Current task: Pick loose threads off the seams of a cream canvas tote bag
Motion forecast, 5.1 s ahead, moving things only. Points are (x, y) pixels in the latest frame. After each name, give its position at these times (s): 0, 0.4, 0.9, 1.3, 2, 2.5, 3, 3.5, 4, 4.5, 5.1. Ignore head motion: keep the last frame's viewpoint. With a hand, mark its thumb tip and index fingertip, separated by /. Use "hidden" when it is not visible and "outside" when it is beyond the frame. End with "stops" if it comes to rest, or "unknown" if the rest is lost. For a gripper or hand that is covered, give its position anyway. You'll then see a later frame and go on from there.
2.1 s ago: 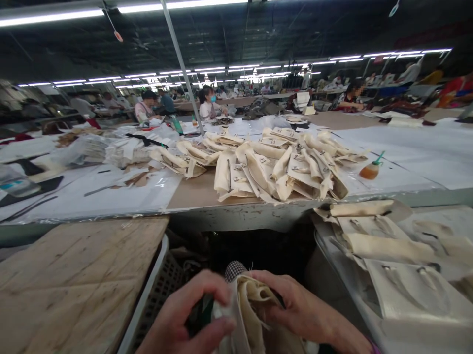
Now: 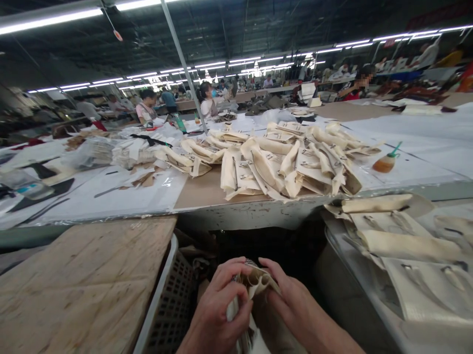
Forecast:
cream canvas tote bag: (256, 315) (256, 318) (258, 320) (260, 323) (261, 320) (252, 310) (256, 315) (257, 311) (263, 313) (273, 311) (270, 308)
left hand: (242, 297)/(247, 311) (240, 299)/(247, 310) (237, 293)/(244, 307) (254, 290)/(258, 290) (250, 286)/(252, 305) (248, 294)/(255, 272) (251, 294)/(262, 275) (256, 278)/(264, 286) (254, 277)/(259, 287) (254, 273)/(259, 282) (253, 274)/(260, 277)
right hand: (273, 292)/(257, 265) (272, 299)/(264, 290) (261, 290)/(252, 295) (264, 290)/(255, 296) (264, 295)/(262, 299) (266, 279)/(261, 283) (266, 277)/(259, 285) (266, 275)/(261, 282) (270, 280)/(260, 276) (276, 270)/(265, 271) (274, 273)/(265, 276)

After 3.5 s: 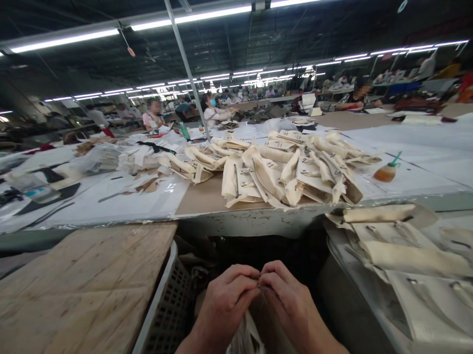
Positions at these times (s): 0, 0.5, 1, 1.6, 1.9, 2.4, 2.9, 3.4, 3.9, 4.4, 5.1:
cream canvas tote bag: (255, 323) (261, 326) (272, 323) (268, 320) (268, 321) (267, 320) (256, 322) (258, 322) (262, 328) (279, 352) (283, 345)
left hand: (254, 288)/(262, 297) (253, 287)/(258, 297) (253, 282)/(258, 293) (251, 284)/(258, 287) (257, 291)/(262, 287) (250, 288)/(257, 288) (252, 289)/(257, 296) (256, 291)/(266, 294) (255, 285)/(258, 294) (259, 277)/(260, 286) (260, 274)/(261, 283)
right hand: (265, 285)/(260, 293) (268, 290)/(258, 286) (275, 280)/(263, 281) (273, 283)/(263, 287) (272, 281)/(263, 287) (273, 285)/(277, 289) (271, 291)/(264, 294) (267, 288)/(258, 291) (272, 298)/(260, 287) outside/(296, 332) (313, 344)/(295, 338)

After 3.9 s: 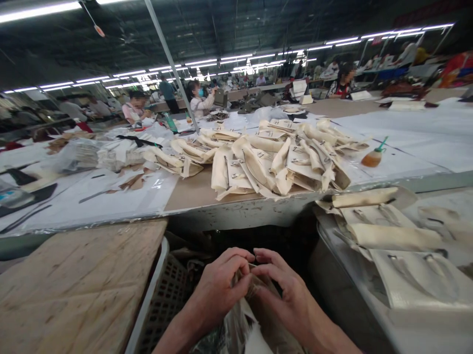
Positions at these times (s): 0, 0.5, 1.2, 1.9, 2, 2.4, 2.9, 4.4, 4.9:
cream canvas tote bag: (251, 317) (268, 337) (272, 330) (264, 315) (263, 316) (263, 313) (262, 313) (264, 307) (264, 307)
left hand: (244, 276)/(247, 285) (248, 268)/(250, 276) (250, 265)/(250, 273) (248, 268)/(249, 277) (248, 269)/(249, 279) (246, 272)/(249, 283) (245, 272)/(249, 283) (250, 266)/(252, 275) (250, 268)/(250, 276)
right hand: (262, 287)/(249, 278) (298, 347)/(285, 316) (300, 326)/(284, 322) unknown

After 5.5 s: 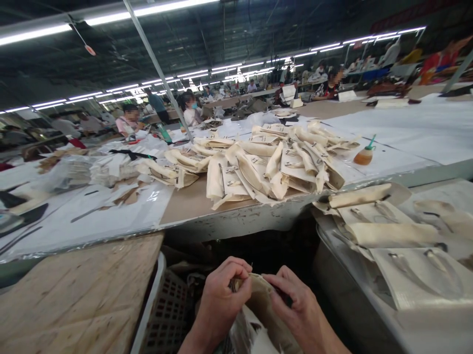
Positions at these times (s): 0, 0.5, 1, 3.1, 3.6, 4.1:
cream canvas tote bag: (257, 319) (256, 323) (267, 339) (262, 324) (258, 324) (267, 338)
left hand: (245, 280)/(247, 290) (245, 287)/(245, 295) (242, 281)/(243, 293) (238, 282)/(240, 293) (236, 284)/(237, 296) (243, 281)/(232, 275)
right hand: (272, 291)/(262, 296) (266, 296)/(257, 289) (286, 341)/(270, 309) unknown

